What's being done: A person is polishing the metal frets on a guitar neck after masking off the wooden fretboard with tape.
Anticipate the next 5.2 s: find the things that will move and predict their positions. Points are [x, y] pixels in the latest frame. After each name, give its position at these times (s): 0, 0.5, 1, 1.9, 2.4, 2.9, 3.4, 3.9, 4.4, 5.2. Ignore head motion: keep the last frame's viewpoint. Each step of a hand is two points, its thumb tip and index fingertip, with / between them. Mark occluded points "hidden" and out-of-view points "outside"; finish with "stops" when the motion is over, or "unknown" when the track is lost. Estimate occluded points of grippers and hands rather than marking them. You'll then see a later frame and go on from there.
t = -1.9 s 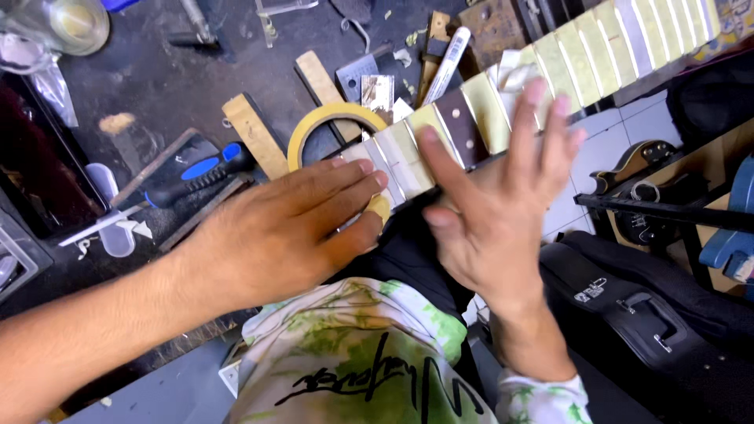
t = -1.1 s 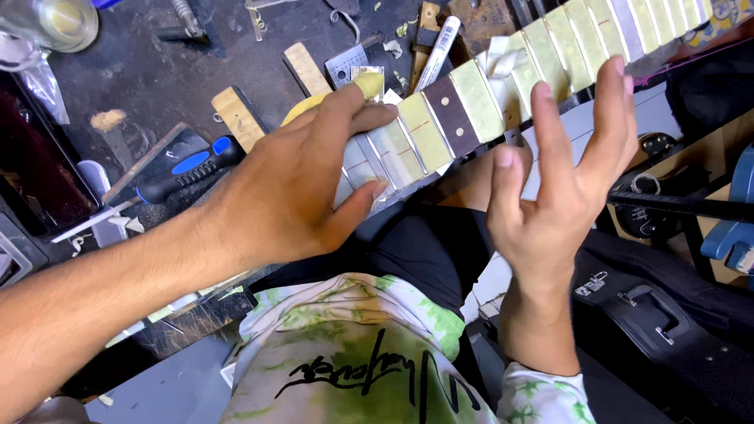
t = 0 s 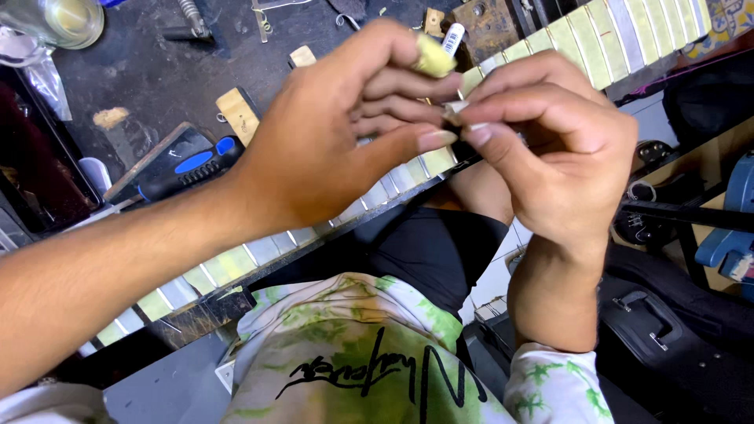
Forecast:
crumpled masking tape scrap: [457, 113] [457, 104] [535, 77] hidden hidden hidden hidden hidden hidden hidden
wide masking tape strip: hidden hidden hidden hidden hidden hidden [525, 55] [508, 73] [489, 100] [455, 124]
left hand: [444, 140]/[423, 81] [472, 122]/[424, 55] [358, 133]/[353, 81] [434, 104]/[429, 78] [334, 73]/[329, 25] outside [529, 42]/[532, 12] [487, 88]/outside [490, 79]/outside [461, 82]/[442, 6]
right hand: [467, 116]/[474, 110] [450, 137]/[472, 103] [575, 47]/[549, 13] [626, 43]/[612, 60] unknown

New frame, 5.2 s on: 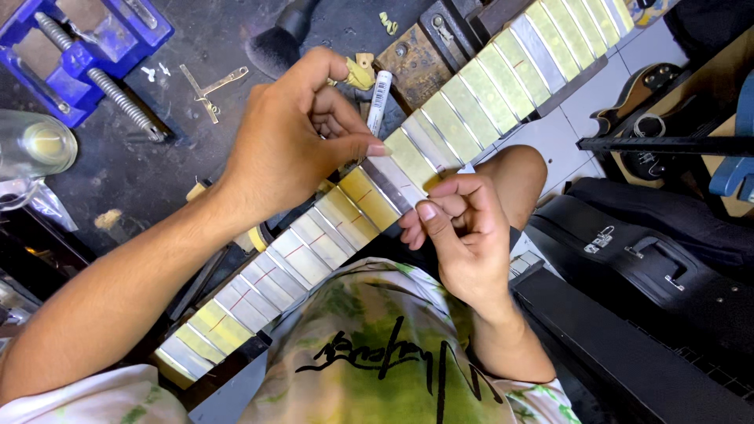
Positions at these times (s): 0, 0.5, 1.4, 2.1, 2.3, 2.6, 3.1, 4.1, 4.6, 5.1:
thin metal cutter blade: [464, 166] [464, 166] [464, 166] [464, 166] [464, 166] [464, 166] [476, 155] [433, 185] [393, 172] [377, 173]
left hand: [388, 148]/[349, 94] [389, 141]/[344, 85] [400, 179]/[379, 123] [414, 194]/[385, 130] [396, 171]/[369, 130] [381, 156]/[367, 133] [361, 136]/[338, 117] [374, 142]/[338, 104] [368, 141]/[334, 111] [368, 142]/[335, 107]
right hand: [425, 206]/[436, 195] [426, 205]/[443, 200] [493, 220]/[488, 206] [480, 218]/[476, 199] [485, 207]/[480, 198] [488, 196]/[482, 192] [469, 162]/[489, 148] [457, 221]/[455, 198] [427, 214]/[412, 185] [401, 214]/[392, 186]

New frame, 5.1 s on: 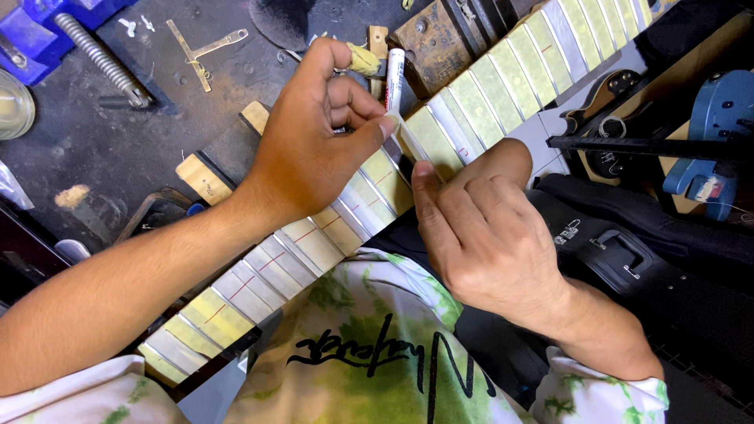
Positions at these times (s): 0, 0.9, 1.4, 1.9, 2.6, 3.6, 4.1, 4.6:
thin metal cutter blade: [409, 151] [448, 193] [487, 215] [461, 203] [483, 204] [506, 207] [491, 135] [503, 139]
left hand: [391, 119]/[359, 78] [395, 121]/[362, 85] [420, 172]/[390, 95] [426, 194]/[409, 98] [429, 189]/[420, 99] [332, 52]/[400, 59] [425, 142]/[406, 100] [423, 136]/[391, 87]
right hand: [430, 196]/[422, 166] [469, 244]/[462, 217] [504, 257]/[500, 232] [485, 247]/[477, 220] [510, 230]/[492, 213] [543, 234]/[521, 214] [490, 142]/[504, 121] [524, 175]/[519, 161]

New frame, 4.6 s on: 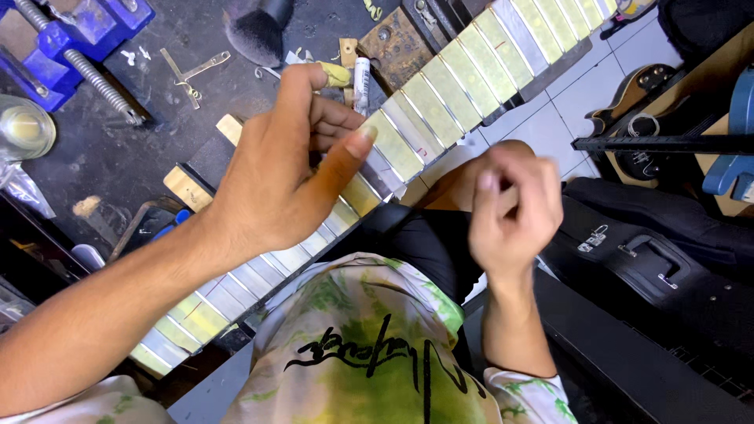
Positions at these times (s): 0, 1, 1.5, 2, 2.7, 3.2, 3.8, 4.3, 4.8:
narrow masking tape strip: hidden hidden hidden hidden [427, 78] [460, 200] [436, 216] [426, 215] [369, 214]
right hand: [489, 174]/[488, 161] [426, 220]/[401, 198] [460, 227]/[434, 207] [369, 319]/[355, 309] [423, 271]/[410, 250] [436, 208]/[435, 191] [467, 201]/[474, 210] [456, 215]/[477, 229] [390, 233]/[407, 243]

